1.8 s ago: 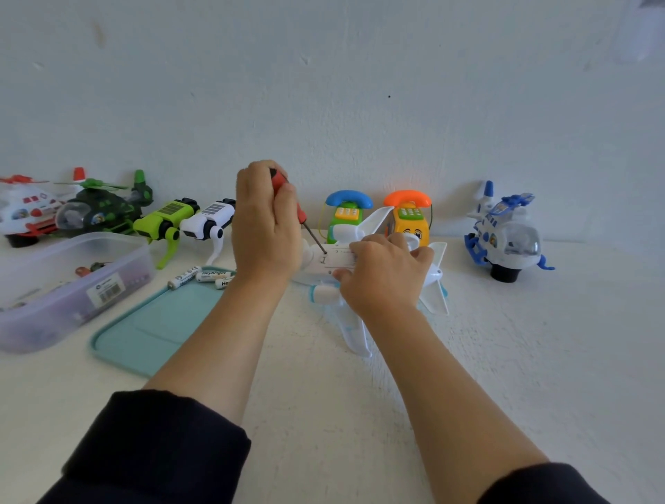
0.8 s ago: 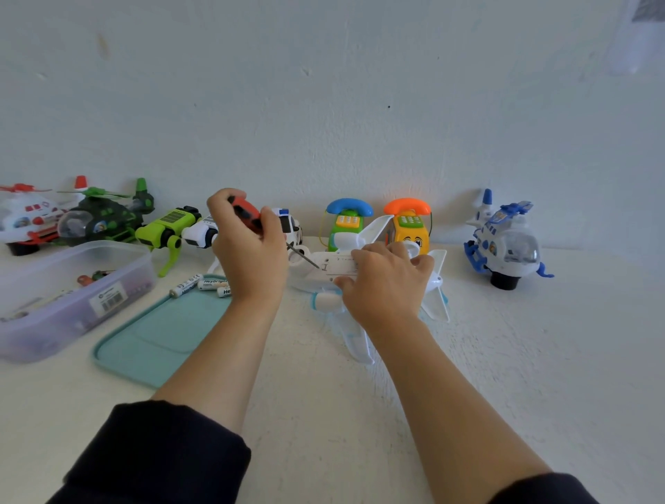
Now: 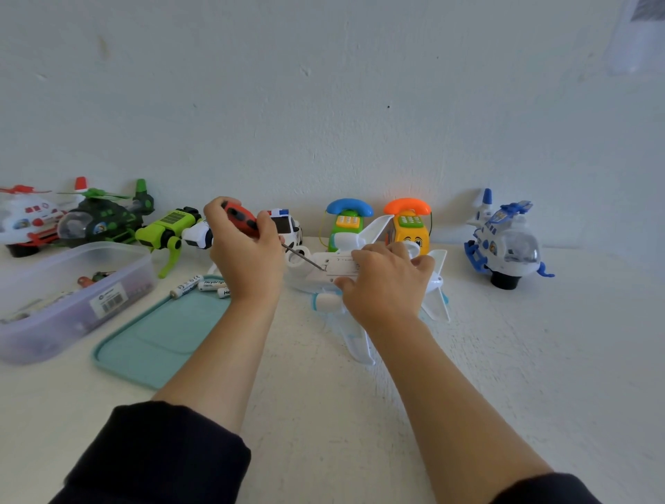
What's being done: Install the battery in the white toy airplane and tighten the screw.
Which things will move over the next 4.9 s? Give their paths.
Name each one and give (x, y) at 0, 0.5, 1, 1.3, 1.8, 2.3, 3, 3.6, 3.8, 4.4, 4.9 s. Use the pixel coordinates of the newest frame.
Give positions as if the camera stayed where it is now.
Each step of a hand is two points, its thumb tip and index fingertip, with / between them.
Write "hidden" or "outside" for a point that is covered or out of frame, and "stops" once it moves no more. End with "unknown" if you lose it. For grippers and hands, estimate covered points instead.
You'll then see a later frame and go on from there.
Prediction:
red-handled screwdriver: (266, 233) (264, 248) (282, 226) (288, 224) (302, 213) (320, 204) (300, 220) (316, 222) (307, 221) stops
left hand: (259, 210)/(239, 203) (243, 230)/(229, 229) (281, 205)/(260, 195) (294, 202)/(270, 184) (310, 190)/(293, 171) (336, 179)/(323, 145) (296, 181)/(291, 183) (336, 190)/(319, 181) (313, 184)/(303, 204) (291, 199)/(287, 175) (300, 183)/(299, 193)

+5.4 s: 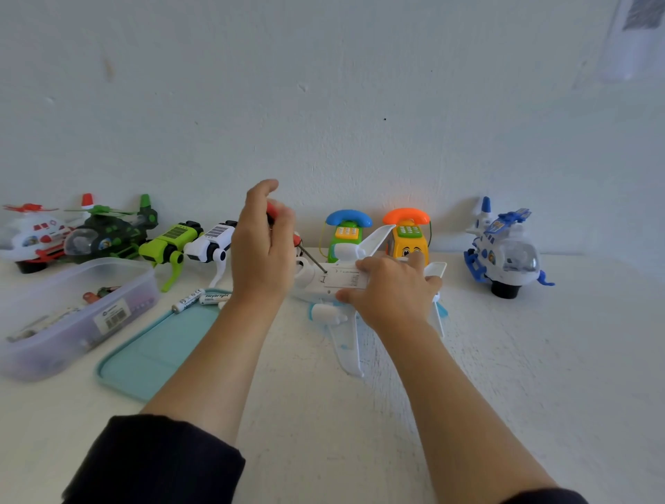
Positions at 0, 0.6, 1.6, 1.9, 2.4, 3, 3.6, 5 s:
red-handled screwdriver: (294, 238) (296, 233) (298, 230) (295, 237) (296, 237) (267, 245) (264, 248) (277, 242)
left hand: (281, 200)/(283, 181) (278, 215)/(270, 166) (294, 210)/(284, 183) (306, 209)/(268, 165) (308, 214)/(283, 187) (251, 218)/(230, 210) (251, 220)/(233, 220) (269, 215)/(247, 201)
right hand: (337, 284)/(358, 260) (337, 285)/(358, 260) (336, 285)/(357, 261) (336, 285)/(357, 260) (337, 285)/(358, 260) (336, 284)/(359, 259) (336, 284)/(358, 258) (347, 273)/(358, 254)

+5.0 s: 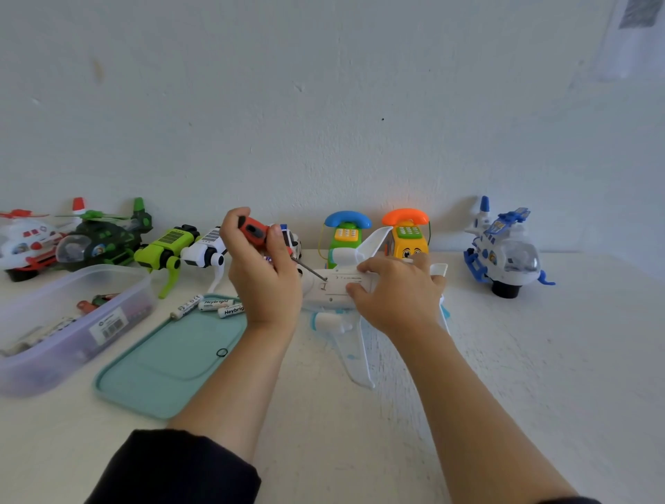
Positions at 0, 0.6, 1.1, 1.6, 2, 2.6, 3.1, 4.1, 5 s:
red-handled screwdriver: (279, 247) (289, 244) (297, 246) (299, 291) (306, 316) (312, 290) (302, 284) (307, 280) (302, 286)
white toy airplane: (356, 293) (357, 293) (357, 295) (373, 357) (369, 357) (369, 356) (366, 357) (368, 359) (371, 360)
left hand: (270, 221)/(247, 206) (287, 226)/(263, 204) (301, 228)/(284, 216) (303, 249)/(299, 273) (232, 274)/(286, 271) (286, 264)/(320, 269) (286, 262)/(313, 246) (324, 208)/(327, 226) (311, 221)/(290, 259)
right hand: (349, 277)/(360, 257) (348, 277)/(359, 256) (341, 303)/(358, 271) (349, 367)/(374, 324) (351, 363)/(363, 328) (351, 366)/(363, 332) (350, 367)/(360, 330) (349, 371)/(360, 332) (359, 373)/(367, 320)

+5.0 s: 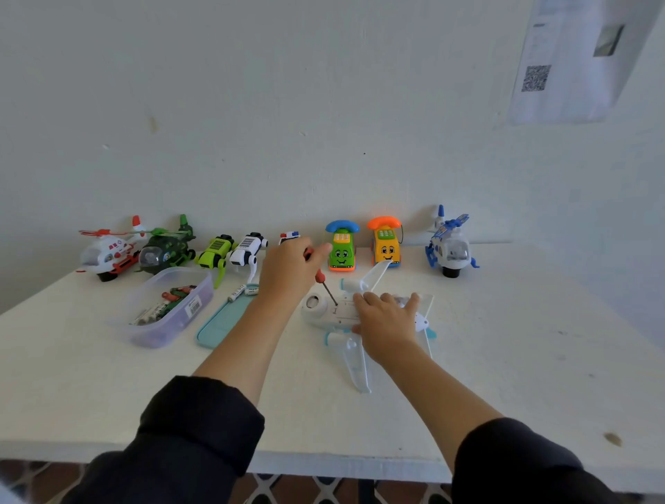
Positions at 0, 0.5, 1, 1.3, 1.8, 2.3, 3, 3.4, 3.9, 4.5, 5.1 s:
red-handled screwdriver: (320, 275) (322, 270) (311, 273) (322, 265) (323, 260) (307, 256) (307, 255) (286, 260) (280, 269) (271, 280) (285, 261)
white toy airplane: (359, 315) (359, 315) (357, 313) (357, 313) (358, 308) (338, 305) (335, 305) (333, 306) (332, 309) (332, 306) (334, 303)
left hand: (324, 242)/(313, 262) (328, 253)/(321, 245) (314, 251)/(311, 261) (324, 246)/(331, 239) (324, 239)/(329, 233) (312, 246)/(315, 234) (302, 234)/(311, 227) (285, 235)/(278, 238) (272, 245)/(265, 246) (258, 260)/(253, 264) (281, 242)/(272, 239)
right hand: (352, 322)/(356, 293) (354, 323)/(357, 300) (353, 320)/(357, 299) (356, 319)/(362, 303) (353, 314)/(359, 287) (329, 310)/(333, 287) (329, 311)/(334, 286) (328, 314)/(332, 287) (327, 316)/(332, 289) (325, 312)/(335, 288) (327, 312)/(330, 282)

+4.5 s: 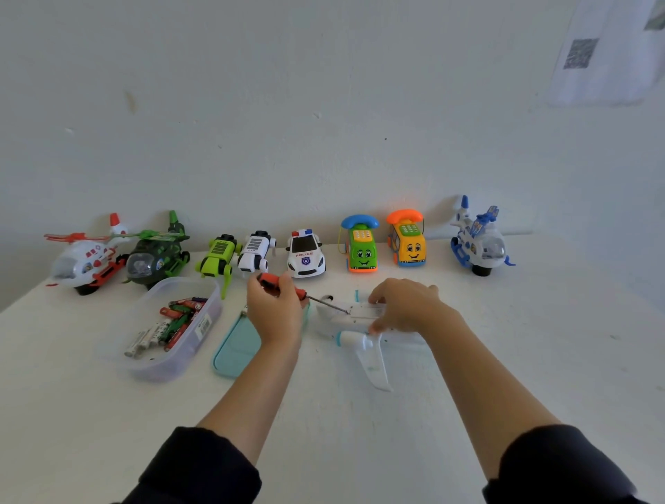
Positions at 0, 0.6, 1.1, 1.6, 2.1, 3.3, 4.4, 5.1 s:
red-handled screwdriver: (299, 294) (319, 274) (324, 271) (345, 266) (345, 279) (338, 287) (346, 297) (331, 293)
left hand: (282, 272)/(275, 276) (313, 251)/(302, 247) (325, 250)/(314, 247) (352, 240)/(344, 245) (314, 247)/(331, 253) (322, 258)/(331, 264) (326, 258)/(333, 273) (315, 272)/(310, 275)

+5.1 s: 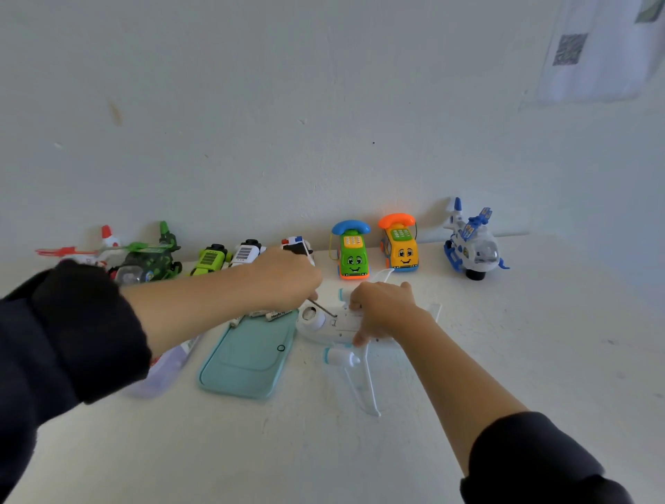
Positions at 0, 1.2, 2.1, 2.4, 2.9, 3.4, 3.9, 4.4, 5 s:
red-handled screwdriver: (316, 302) (306, 315) (291, 307) (299, 306) (357, 307) (358, 280) (322, 272) (311, 293) (306, 287)
white toy airplane: (357, 325) (359, 325) (361, 326) (368, 327) (368, 327) (368, 327) (368, 306) stops
white battery cover: (349, 322) (349, 322) (353, 319) (404, 284) (479, 328) (483, 339) (486, 350) stops
left hand: (299, 281)/(295, 284) (304, 305)/(290, 312) (293, 310)/(283, 313) (283, 308)/(293, 305) (351, 309)/(350, 307) (343, 292)/(361, 272) (331, 273)/(319, 269) (307, 280)/(296, 280) (293, 270)/(288, 273)
right hand: (352, 340)/(352, 303) (352, 339)/(351, 304) (347, 321)/(352, 299) (395, 295)/(397, 283) (491, 326)/(480, 334) (446, 295)/(463, 280) (377, 337)/(381, 306) (387, 316)/(384, 297) (387, 329)/(383, 300)

